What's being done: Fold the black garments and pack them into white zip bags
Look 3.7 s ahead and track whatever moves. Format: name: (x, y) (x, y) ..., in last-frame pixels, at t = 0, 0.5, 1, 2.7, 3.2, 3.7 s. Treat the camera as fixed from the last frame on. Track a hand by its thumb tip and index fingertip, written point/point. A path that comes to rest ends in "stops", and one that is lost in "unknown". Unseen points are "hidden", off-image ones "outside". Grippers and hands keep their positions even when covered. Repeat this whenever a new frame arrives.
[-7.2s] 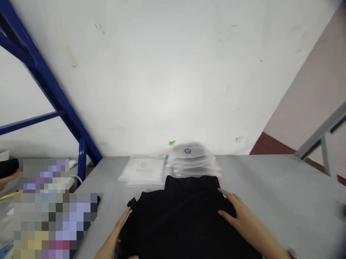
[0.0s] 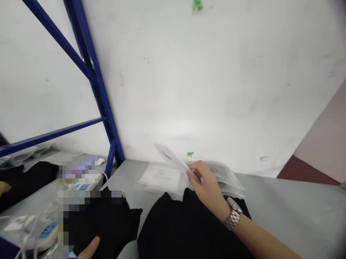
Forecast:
black garment: hidden (152, 221) (221, 184) (167, 189) (171, 193) (203, 237)
white zip bag: (174, 160) (159, 176) stops
right hand: (187, 174)/(182, 172) (171, 192)/(161, 192) (209, 153)/(209, 156) (198, 227)/(207, 196) (190, 251)/(189, 214) (256, 235)/(251, 217)

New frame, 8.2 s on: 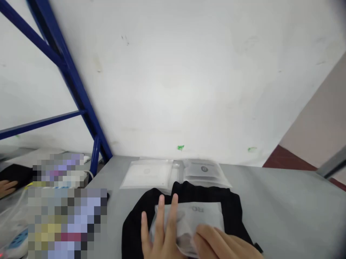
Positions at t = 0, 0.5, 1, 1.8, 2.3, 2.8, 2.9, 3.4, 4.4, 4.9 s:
black garment: hidden hidden hidden (163, 223) (169, 224) (177, 225) (184, 226) (190, 217) (190, 213) (190, 216)
white zip bag: hidden (179, 216) (201, 218) (145, 175) (141, 177) (152, 174) stops

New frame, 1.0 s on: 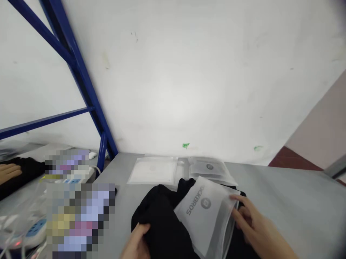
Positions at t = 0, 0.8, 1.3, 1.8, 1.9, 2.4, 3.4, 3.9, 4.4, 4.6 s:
black garment: hidden (171, 218) (177, 219) (187, 220) (194, 221) (197, 214) (199, 209) (199, 212) (194, 213) (193, 218)
white zip bag: (208, 214) (152, 171) (149, 173) (160, 171) stops
right hand: (235, 210)/(229, 198) (157, 156)/(157, 152) (160, 177)/(157, 172) (208, 223)/(199, 200) (217, 216)/(211, 197) (228, 196)/(227, 195) (251, 195)/(247, 189) (243, 188)/(235, 181) (239, 196)/(233, 194) (232, 193)/(230, 200)

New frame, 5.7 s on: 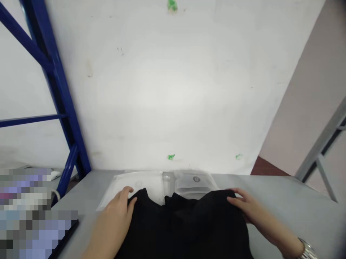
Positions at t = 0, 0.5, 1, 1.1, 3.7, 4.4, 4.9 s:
black garment: (184, 230) (186, 229) (189, 227) (186, 231) (157, 251) stops
black garment: hidden hidden hidden hidden (215, 195) (241, 211) (189, 227)
white zip bag: (195, 183) (195, 183) (195, 183) (195, 183) (214, 237) (138, 186) (143, 187)

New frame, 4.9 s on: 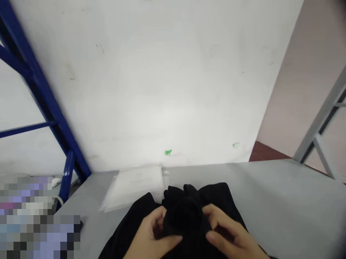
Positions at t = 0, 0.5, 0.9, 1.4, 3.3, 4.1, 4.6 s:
black garment: (185, 219) (196, 231) (190, 232) (186, 243) (184, 244) (185, 248) (185, 248)
right hand: (208, 229)/(213, 242) outside/(209, 229) (237, 211)/(235, 221) (257, 242)/(246, 239) (226, 180)/(226, 189) unknown

